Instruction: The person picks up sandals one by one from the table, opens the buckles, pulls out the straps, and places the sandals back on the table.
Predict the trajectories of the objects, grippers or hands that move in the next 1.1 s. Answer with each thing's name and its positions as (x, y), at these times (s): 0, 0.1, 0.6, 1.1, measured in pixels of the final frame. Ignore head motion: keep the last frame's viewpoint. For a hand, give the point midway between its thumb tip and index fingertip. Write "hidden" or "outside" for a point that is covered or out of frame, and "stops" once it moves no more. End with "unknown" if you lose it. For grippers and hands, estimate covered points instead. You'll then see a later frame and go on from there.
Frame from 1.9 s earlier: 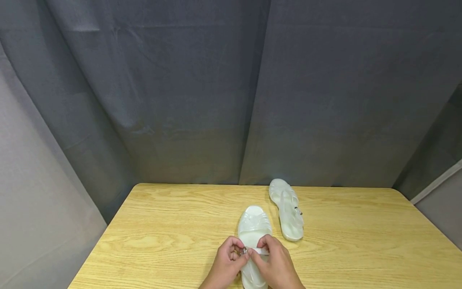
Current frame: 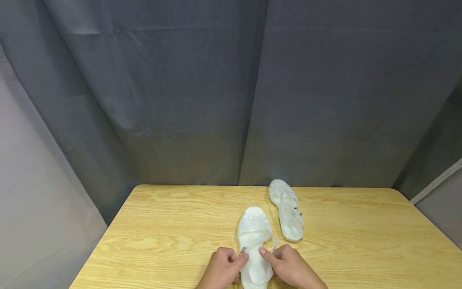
white jelly sandal with buckle: (254, 248) (253, 247) (246, 240) (238, 226)
left hand: (250, 259) (248, 258) (242, 248) (235, 238)
right hand: (272, 255) (270, 256) (258, 247) (252, 231)

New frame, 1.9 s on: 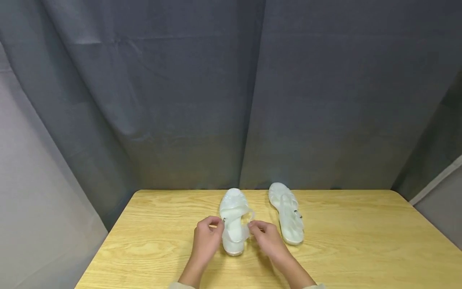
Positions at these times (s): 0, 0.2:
left hand: (231, 219) (241, 214)
right hand: (256, 221) (263, 214)

